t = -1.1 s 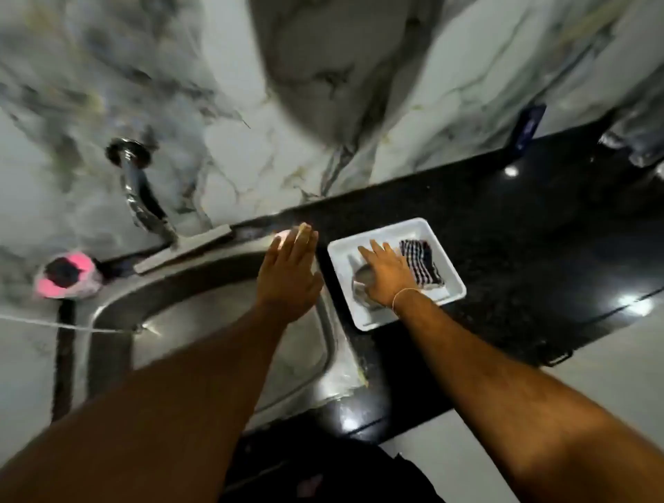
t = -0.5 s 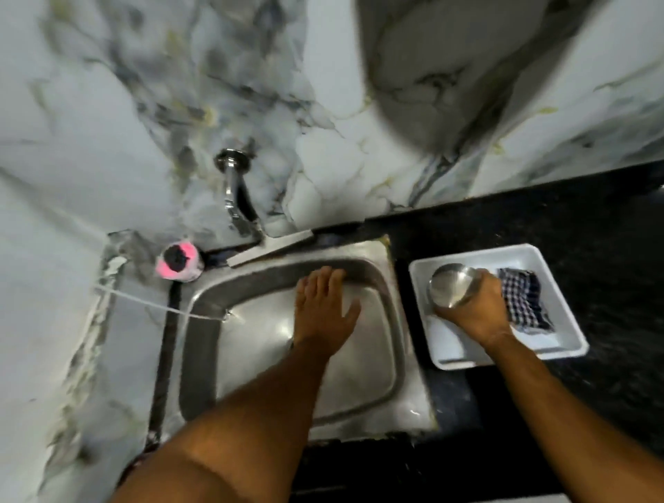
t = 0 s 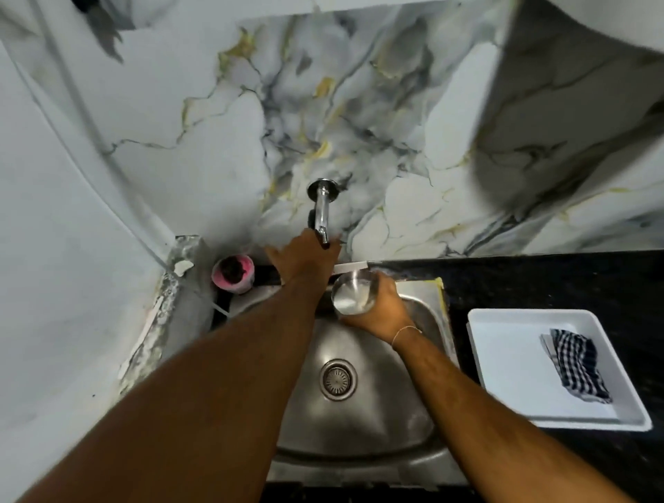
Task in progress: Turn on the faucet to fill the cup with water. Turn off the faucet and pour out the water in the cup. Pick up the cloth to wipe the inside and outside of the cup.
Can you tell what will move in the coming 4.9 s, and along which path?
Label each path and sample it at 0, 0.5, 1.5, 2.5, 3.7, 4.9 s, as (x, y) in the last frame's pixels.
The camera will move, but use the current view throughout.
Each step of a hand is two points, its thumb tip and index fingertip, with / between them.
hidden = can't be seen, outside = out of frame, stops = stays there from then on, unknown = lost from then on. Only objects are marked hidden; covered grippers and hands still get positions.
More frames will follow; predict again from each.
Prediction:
stainless steel cup: (354, 294) (315, 287) (338, 291) (327, 340) (348, 336) (347, 329)
black and white checkered cloth: (579, 364) (579, 364) (579, 364) (579, 364) (579, 364) (351, 332)
chrome faucet handle: (323, 232) (323, 235) (324, 238) (322, 241) (324, 248) (324, 248)
left hand: (335, 240)/(320, 250) (333, 253)/(307, 248) (338, 251)/(317, 243) (342, 243)/(315, 257) (360, 371)/(343, 315) (349, 295)/(361, 323)
right hand: (336, 320)/(363, 277) (302, 314)/(326, 267) (326, 320)/(349, 270) (312, 349)/(328, 344) (509, 326)/(525, 329) (348, 349)/(348, 347)

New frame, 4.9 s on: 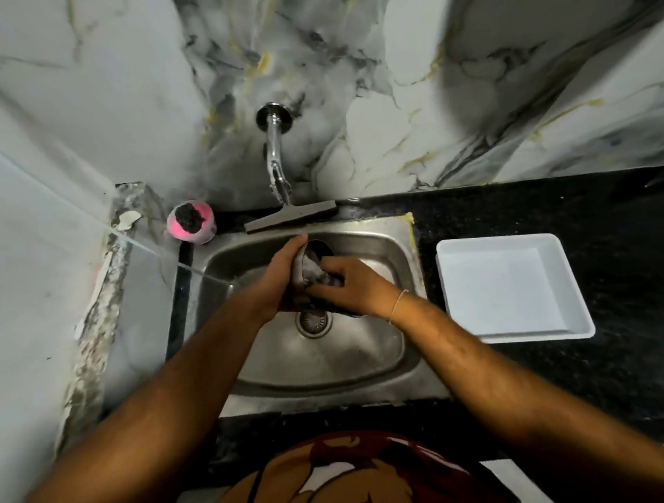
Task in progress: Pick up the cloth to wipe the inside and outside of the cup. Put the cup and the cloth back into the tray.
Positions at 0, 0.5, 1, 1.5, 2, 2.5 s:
stainless steel cup: (309, 270) (322, 261) (326, 294) (317, 293) (320, 285) (476, 293)
black and white checkered cloth: (314, 273) (341, 279) (335, 322) (334, 291) (395, 303) (529, 273)
left hand: (308, 235)/(324, 263) (319, 252)/(336, 268) (334, 252)/(340, 282) (345, 263)/(332, 276) (346, 271)/(332, 267) (467, 272)/(473, 264)
right hand: (309, 289)/(309, 287) (317, 299)/(323, 295) (329, 337)/(339, 327) (349, 306)/(330, 294) (394, 293)/(384, 296) (525, 292)/(534, 275)

